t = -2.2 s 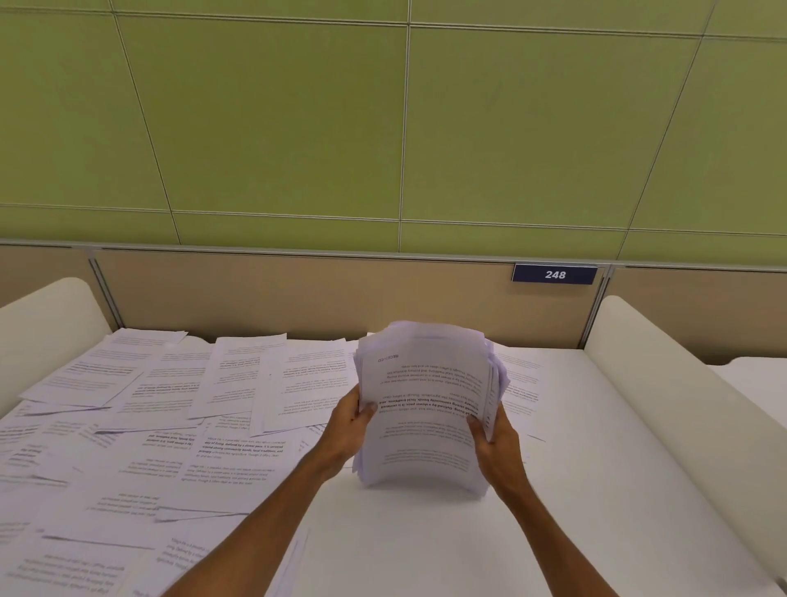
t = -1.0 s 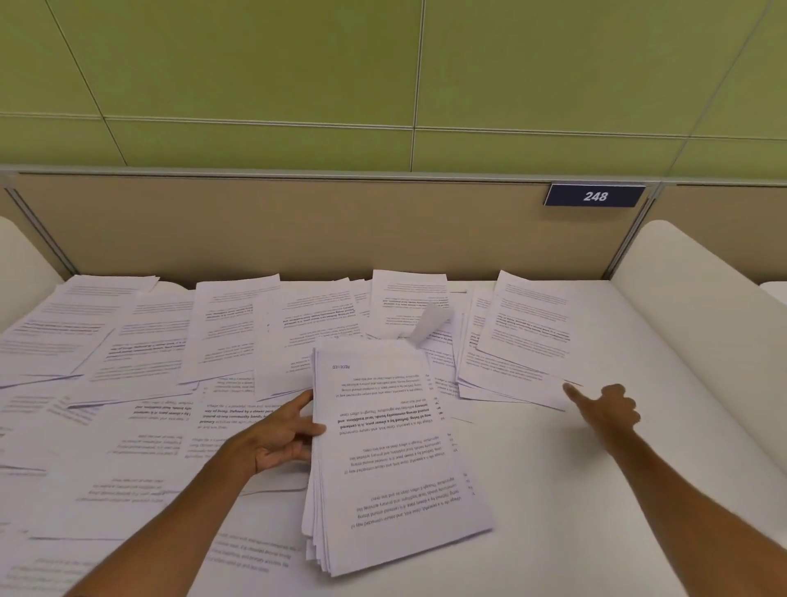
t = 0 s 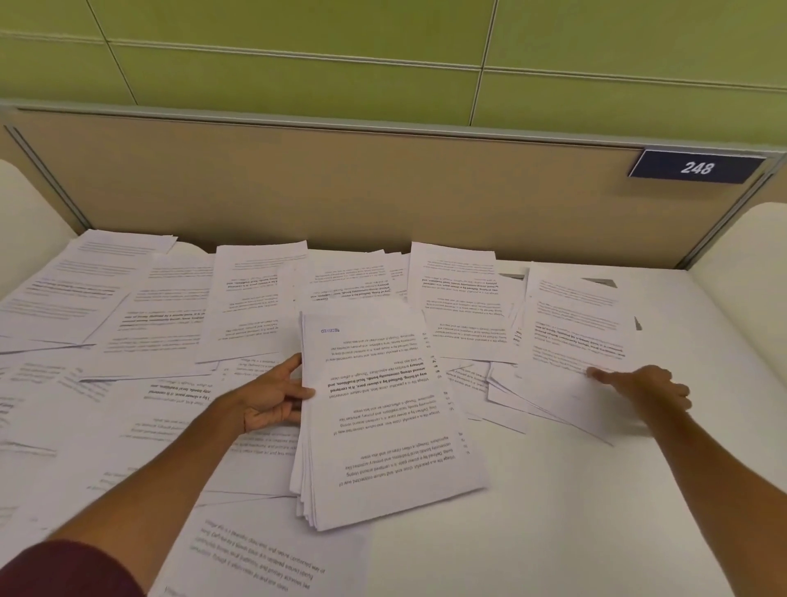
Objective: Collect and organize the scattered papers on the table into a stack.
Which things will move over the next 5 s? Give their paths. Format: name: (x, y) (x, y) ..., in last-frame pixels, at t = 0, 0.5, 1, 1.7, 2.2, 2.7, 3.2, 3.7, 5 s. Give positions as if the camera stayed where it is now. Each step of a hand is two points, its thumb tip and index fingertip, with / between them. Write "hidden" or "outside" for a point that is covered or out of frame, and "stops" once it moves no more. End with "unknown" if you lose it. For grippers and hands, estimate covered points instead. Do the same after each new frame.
thick stack of printed papers: (384, 410) (384, 415) (391, 420) (432, 437) (349, 414) (314, 428) (317, 429) (318, 428) (418, 434)
small bunch of printed sheets: (572, 351) (561, 340) (601, 329) (430, 377) hidden hidden hidden hidden hidden
bunch of printed sheets: (461, 314) (461, 314) (461, 314) (461, 314) (499, 320) (472, 320) (463, 324) (452, 325) (427, 402)
left hand: (317, 399)/(325, 357) (318, 399)/(325, 360) (326, 403)/(334, 365) (374, 402)/(375, 376) (286, 422)/(281, 380) (247, 440)/(244, 399) (248, 442)/(243, 400) (251, 443)/(243, 399) (323, 386)/(338, 393)
right hand: (590, 372)/(654, 384) (552, 378)/(598, 370) (618, 384)/(622, 372) (472, 414)/(488, 385) (531, 369)/(584, 359) (515, 324)/(524, 323) (476, 344)/(512, 329) (465, 338)/(480, 328) (479, 392)/(493, 368)

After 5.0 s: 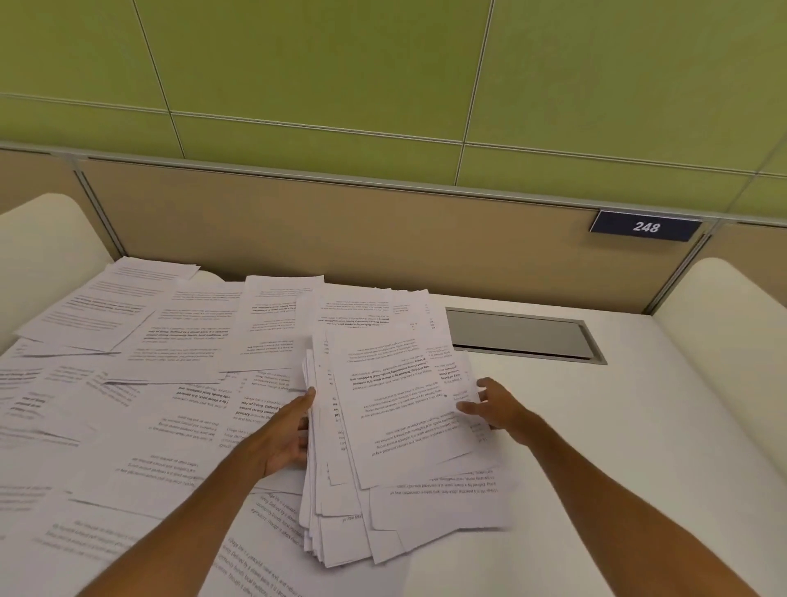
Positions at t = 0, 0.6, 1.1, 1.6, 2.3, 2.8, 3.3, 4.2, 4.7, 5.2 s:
thick stack of printed papers: (400, 443) (336, 427) (276, 451) (277, 452) (321, 441) (385, 445) (417, 456) (395, 421) (527, 267) (517, 314)
fanned bunch of printed sheets: (381, 314) (396, 337) (355, 346) (342, 347) (476, 332) (524, 378) (438, 447) hidden hidden hidden
left hand: (318, 394)/(331, 403) (278, 423)/(280, 394) (214, 451)/(218, 422) (218, 443)/(225, 415) (267, 430)/(272, 403) (338, 421)/(343, 398) (355, 432)/(342, 401) (351, 430)/(347, 398) (453, 321)/(443, 290) (429, 265)/(451, 270)
right hand: (455, 408)/(470, 390) (446, 378)/(480, 373) (412, 363)/(432, 360) (389, 365)/(404, 363) (539, 361)/(541, 347) (556, 394)/(548, 377) (487, 413)/(493, 412) (451, 413)/(463, 387) (529, 333)/(541, 315) (570, 315)/(591, 298)

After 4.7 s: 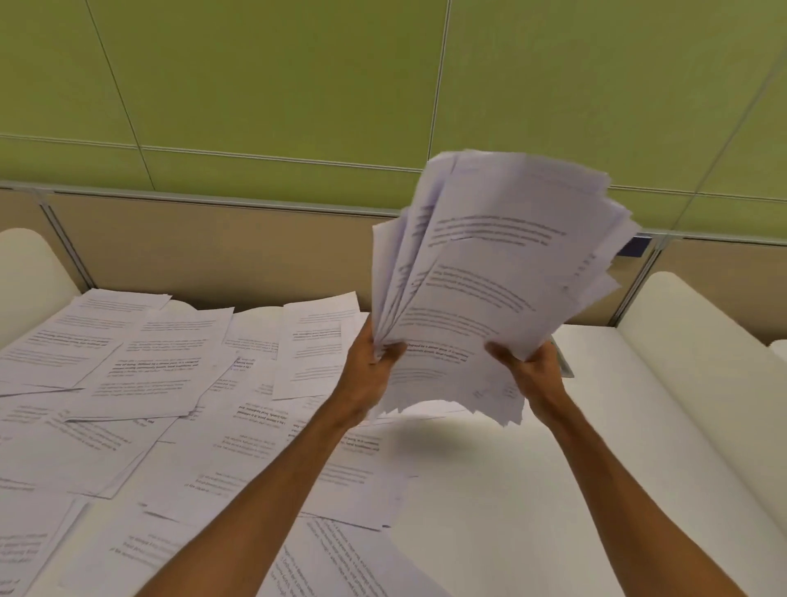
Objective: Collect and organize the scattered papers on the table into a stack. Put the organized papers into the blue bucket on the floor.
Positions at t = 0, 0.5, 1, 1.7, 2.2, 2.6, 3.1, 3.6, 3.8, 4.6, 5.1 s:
thick stack of printed papers: (480, 289) (474, 333) (475, 339) (479, 348) (484, 349) (476, 349) (512, 339) (503, 330) (504, 339) stops
left hand: (412, 343)/(400, 314) (387, 291)/(410, 294) (439, 354)/(427, 327) (442, 357)/(437, 331) (447, 354)/(444, 324) (437, 351)/(432, 333) (474, 339)/(455, 321) (464, 342)/(446, 330) (469, 356)/(454, 337) (460, 251)/(415, 263) (468, 259)/(420, 260)
right hand: (487, 351)/(497, 334) (523, 333)/(544, 315) (536, 313)/(562, 290) (485, 298)/(503, 241) (482, 296)/(463, 254) (528, 338)/(556, 312) (560, 350)/(574, 332) (540, 354)/(563, 338) (536, 362)/(554, 343) (542, 348)/(555, 327) (545, 345)/(553, 325)

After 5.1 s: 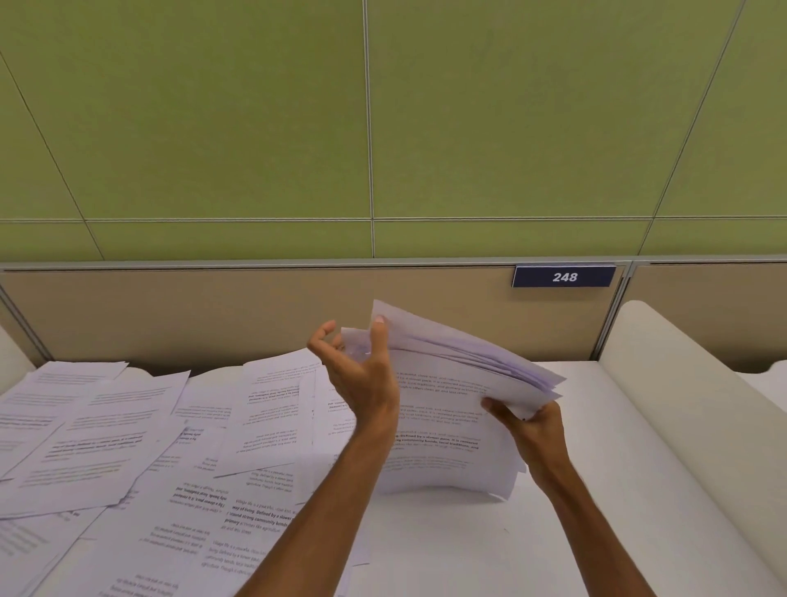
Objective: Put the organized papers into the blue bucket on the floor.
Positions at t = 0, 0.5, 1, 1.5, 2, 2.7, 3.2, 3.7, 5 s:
thick stack of printed papers: (449, 404) (458, 395) (461, 402) (456, 407) (453, 407) (456, 410) (454, 409) (458, 563) outside
few printed sheets: hidden hidden hidden hidden hidden hidden (322, 483) (322, 483) (303, 552)
left hand: (382, 320)/(339, 322) (422, 409)/(411, 385) (433, 453)/(430, 399) (419, 409)/(415, 381) (417, 415)/(412, 385) (421, 406)/(418, 382) (411, 401)/(411, 388) (411, 511)/(414, 500) (282, 545)/(268, 535)
right hand: (489, 404)/(499, 379) (500, 394)/(511, 374) (388, 360)/(394, 290) (420, 331)/(398, 309) (391, 336)/(350, 323) (491, 305)/(500, 270) (503, 404)/(506, 373) (550, 476)/(498, 500) outside/(540, 584)

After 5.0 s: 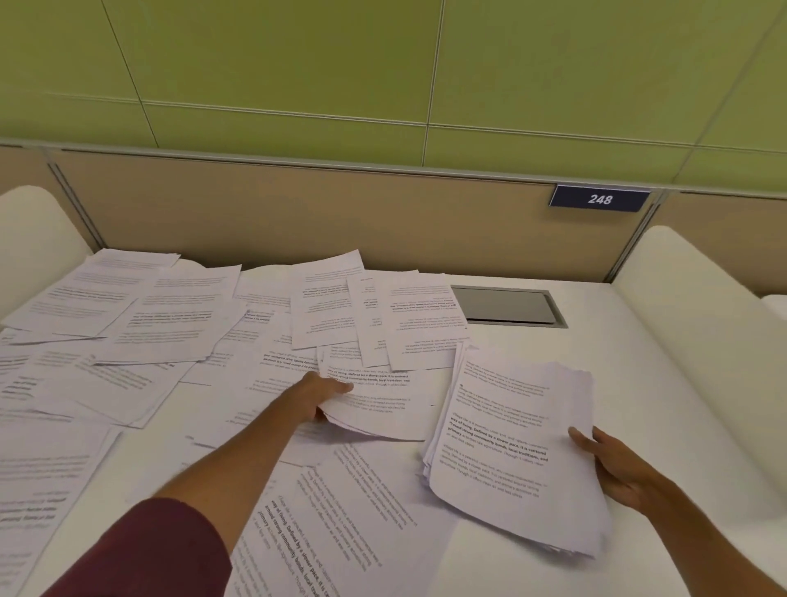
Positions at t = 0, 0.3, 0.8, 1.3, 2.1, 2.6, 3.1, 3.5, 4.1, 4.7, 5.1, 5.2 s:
thick stack of printed papers: (516, 449) (523, 450) (511, 429) (524, 431) (507, 431) (507, 430) (513, 427) stops
few printed sheets: (375, 394) (354, 381) (404, 359) (525, 416) hidden hidden hidden hidden hidden hidden hidden hidden
few overlapping printed sheets: (412, 320) (412, 320) (412, 320) (412, 320) (441, 300) (412, 266) (510, 385) hidden hidden hidden hidden hidden
single printed sheet: (326, 300) (326, 300) (326, 300) (326, 300) (326, 300) (326, 300) (326, 300) (326, 300) (341, 306) (486, 356) (501, 401) hidden
left hand: (354, 392)/(337, 388) (314, 400)/(317, 380) (352, 392)/(359, 364) (480, 423)/(481, 433) (424, 339)/(393, 335) (400, 328)/(392, 305) (461, 418)/(459, 397) (352, 336)/(330, 343) (327, 332)/(312, 331) (456, 389)/(456, 384) (382, 367)/(364, 383) (314, 353)/(286, 357)
right hand: (567, 443)/(556, 429) (571, 455)/(565, 430) (576, 415)/(558, 417) (618, 395)/(565, 411) (630, 396)/(565, 411) (623, 403)/(566, 412) (619, 402)/(565, 416) (614, 402)/(561, 417) (612, 405)/(563, 420) stops

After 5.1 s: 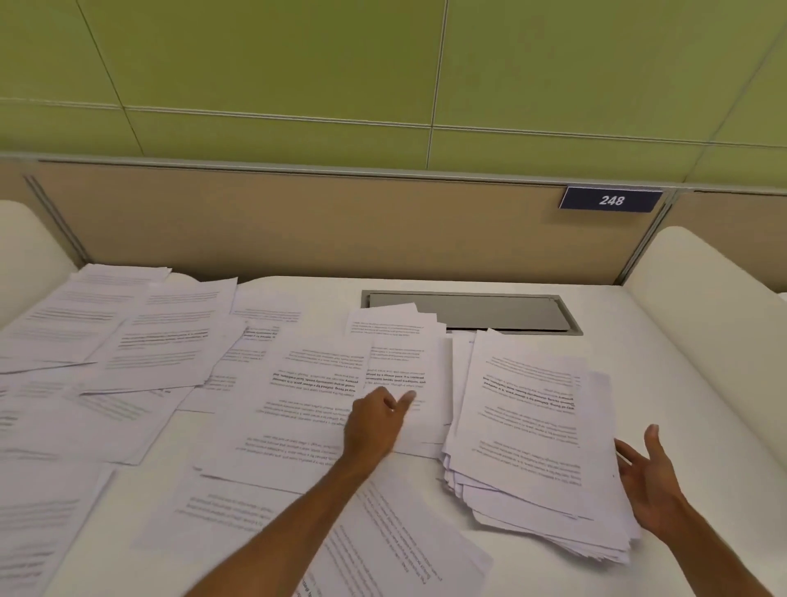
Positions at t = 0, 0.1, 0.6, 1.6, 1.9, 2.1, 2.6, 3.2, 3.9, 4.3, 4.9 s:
thick stack of printed papers: (537, 443) (538, 445) (540, 445) (538, 441) (534, 441) (534, 442) (539, 449) (528, 452) (528, 455) (549, 467) (518, 460)
loose bunch of printed sheets: (299, 412) (299, 412) (347, 413) (411, 372) (411, 366) (391, 327) (502, 420) hidden hidden hidden hidden
pair of printed sheets: (387, 542) (387, 542) (387, 542) (387, 542) (387, 542) (387, 542) (387, 542) outside outside (433, 454) (493, 449)
left hand: (399, 389)/(379, 406) (325, 374)/(293, 378) (319, 412)/(249, 392) (395, 379)/(360, 353) (392, 368)/(377, 355) (362, 333)/(358, 314) (461, 423)/(460, 398) outside/(388, 486) (325, 564)/(334, 487) (443, 419)/(438, 387) (460, 454)/(429, 424)
right hand: (647, 424)/(594, 443) (646, 423)/(595, 444) (645, 424)/(596, 445) (642, 424)/(590, 438) (642, 424)/(590, 439) (642, 425)/(589, 439) (651, 421)/(588, 438) (641, 430)/(586, 451) (657, 430)/(592, 448) (661, 433)/(592, 449) (617, 415)/(577, 442)

